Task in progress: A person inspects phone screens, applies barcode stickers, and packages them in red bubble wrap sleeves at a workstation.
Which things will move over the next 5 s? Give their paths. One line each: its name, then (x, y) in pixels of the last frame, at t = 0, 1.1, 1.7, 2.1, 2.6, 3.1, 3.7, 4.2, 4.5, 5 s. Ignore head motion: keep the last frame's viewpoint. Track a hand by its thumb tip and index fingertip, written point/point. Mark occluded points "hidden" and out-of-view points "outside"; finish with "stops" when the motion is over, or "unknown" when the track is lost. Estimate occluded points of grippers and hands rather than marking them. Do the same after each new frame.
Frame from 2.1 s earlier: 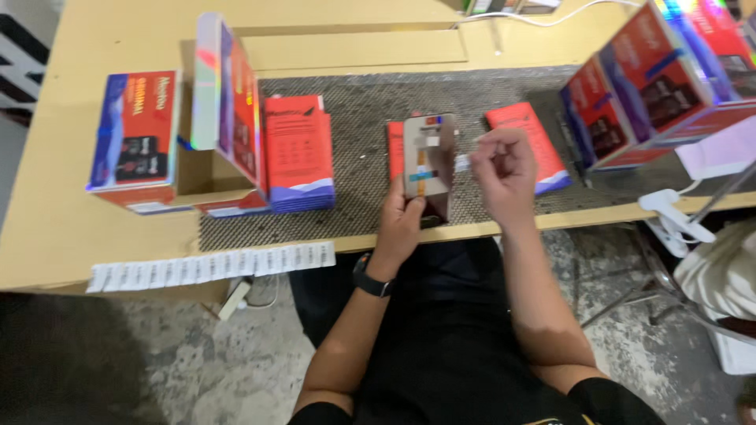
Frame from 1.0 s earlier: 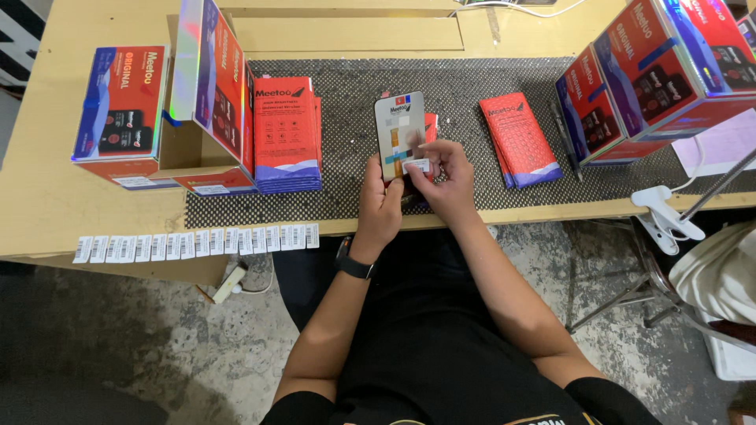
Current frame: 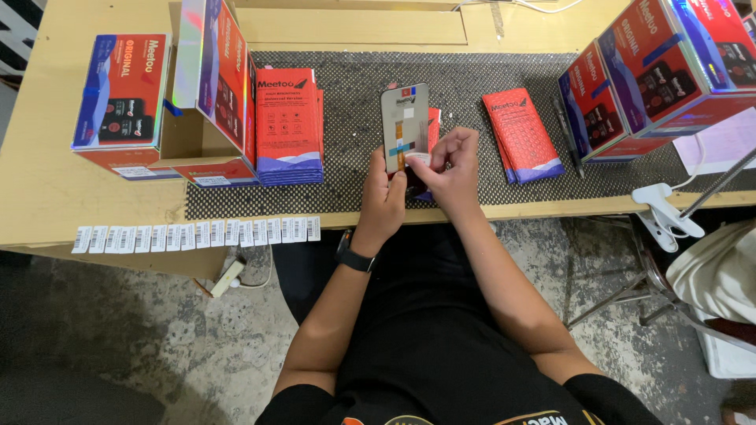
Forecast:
phone screen: (406, 138) (400, 142) (412, 151) (413, 152) (415, 153) (405, 143) stops
pen: (568, 137) (568, 137) (568, 137) (568, 137) (561, 117) (507, 157) (495, 181) stops
left hand: (401, 170)/(403, 141) (395, 171)/(397, 139) (420, 168)/(414, 154) (423, 168)/(414, 159) (422, 170)/(414, 157) (413, 164)/(405, 148) stops
right hand: (408, 157)/(445, 139) (433, 149)/(423, 126) (555, 139)/(553, 133) (562, 152)/(568, 134) (570, 141)/(574, 127) (478, 149)/(461, 149) (432, 172)/(442, 166) stops

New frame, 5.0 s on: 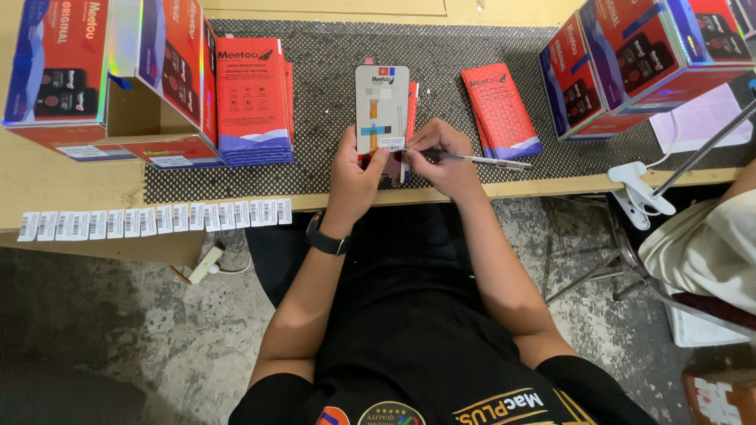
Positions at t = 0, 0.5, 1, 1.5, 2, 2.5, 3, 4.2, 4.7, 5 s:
phone screen: (382, 123) (381, 122) (380, 122) (380, 122) (380, 122) (380, 123) (381, 125) (382, 126) (381, 110) (380, 82)
white barcode sticker: (391, 143) (392, 143) (391, 142) (390, 142) (390, 143) (390, 143) (392, 144) (392, 143) (397, 125) (398, 97)
pen: (468, 158) (471, 157) (468, 158) (465, 161) (467, 160) (467, 160) (546, 126) (541, 104) stops
left hand: (386, 146)/(378, 122) (385, 145)/(378, 123) (385, 146)/(377, 124) (384, 145)/(376, 122) (385, 144)/(377, 123) (384, 145)/(378, 124) (388, 147)/(380, 125) (378, 160)/(379, 118) (386, 142)/(375, 104) (397, 124)/(372, 80)
right hand: (409, 151)/(419, 148) (411, 148)/(423, 144) (408, 150)/(420, 146) (407, 151)/(419, 148) (409, 148)/(421, 145) (409, 150)/(421, 148) (491, 117)/(490, 143) (470, 142)/(516, 106) (460, 136)/(480, 105) (410, 134)/(410, 101)

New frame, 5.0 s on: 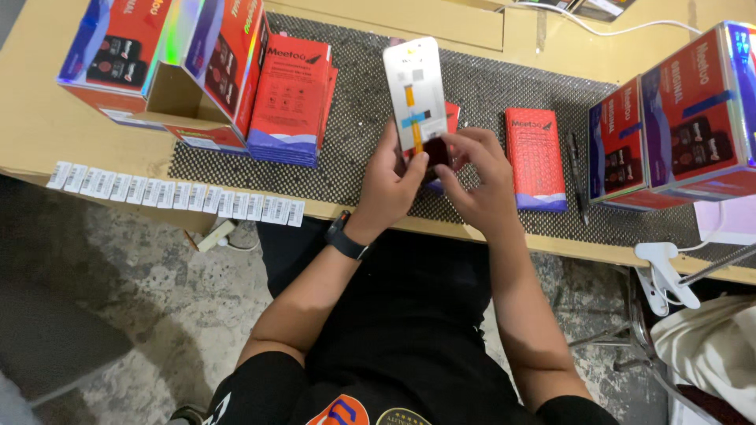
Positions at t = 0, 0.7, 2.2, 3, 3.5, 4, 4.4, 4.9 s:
phone screen: (418, 109) (493, 139) (550, 182) (569, 148) (566, 122) (550, 121) (469, 141) hidden
red bubble wrap sleeve: (450, 128) (450, 128) (434, 144) (445, 157) (442, 148) (441, 141) (439, 130) (473, 117)
left hand: (426, 153)/(411, 105) (479, 200)/(487, 134) (434, 198)/(431, 159) (424, 207)/(424, 157) (429, 202)/(421, 154) (424, 201)/(420, 154) (431, 206)/(419, 148) (443, 186)/(436, 134)
right hand: (437, 165)/(445, 133) (481, 170)/(487, 139) (526, 196)/(555, 182) (550, 174)/(571, 152) (549, 147)/(563, 138) (525, 144)/(535, 134) (467, 170)/(467, 149) (468, 199)/(478, 165)

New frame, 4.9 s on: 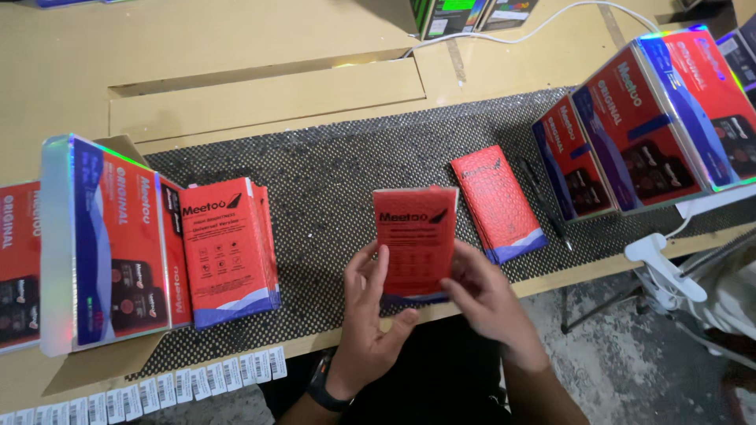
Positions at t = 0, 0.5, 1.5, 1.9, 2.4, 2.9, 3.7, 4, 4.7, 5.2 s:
red bubble wrap sleeve: (415, 244) (495, 200) (479, 207) (465, 211) stops
red bubble wrap sleeve: (227, 250) (231, 248) (255, 267) (432, 277) (424, 281) (428, 307) (350, 229) (373, 242) (364, 248) (334, 259)
phone screen: hidden hidden hidden hidden hidden hidden (541, 236) (525, 237) (518, 240) (480, 343)
left hand: (411, 307)/(384, 246) (285, 304)/(261, 269) (248, 324)/(272, 297) (405, 334)/(432, 330) (408, 309)/(385, 268) (405, 328)/(407, 297) (385, 306)/(373, 262) (382, 302)/(392, 284) (388, 298)/(397, 286) (439, 358)/(463, 319)
right hand: (442, 281)/(440, 240) (501, 221)/(513, 190) (482, 232)/(514, 190) (489, 235)/(488, 200) (502, 258)/(496, 254) (479, 299)/(457, 297) (592, 255)/(603, 251) (577, 250)/(572, 248) (571, 253)/(565, 248) (512, 309)/(518, 314)

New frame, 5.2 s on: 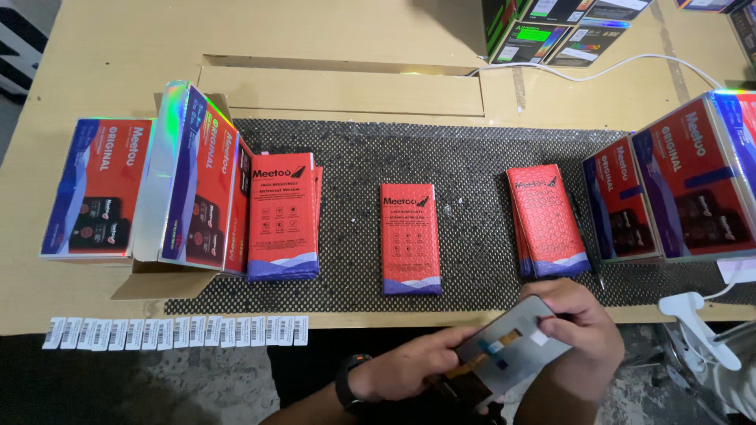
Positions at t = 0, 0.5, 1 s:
phone screen: (502, 354) (448, 202) (423, 193)
left hand: (459, 359)/(487, 329) (440, 279)/(445, 220) (421, 250)/(415, 208)
right hand: (543, 326)/(545, 335) (552, 243)/(537, 219) (456, 195)/(445, 196)

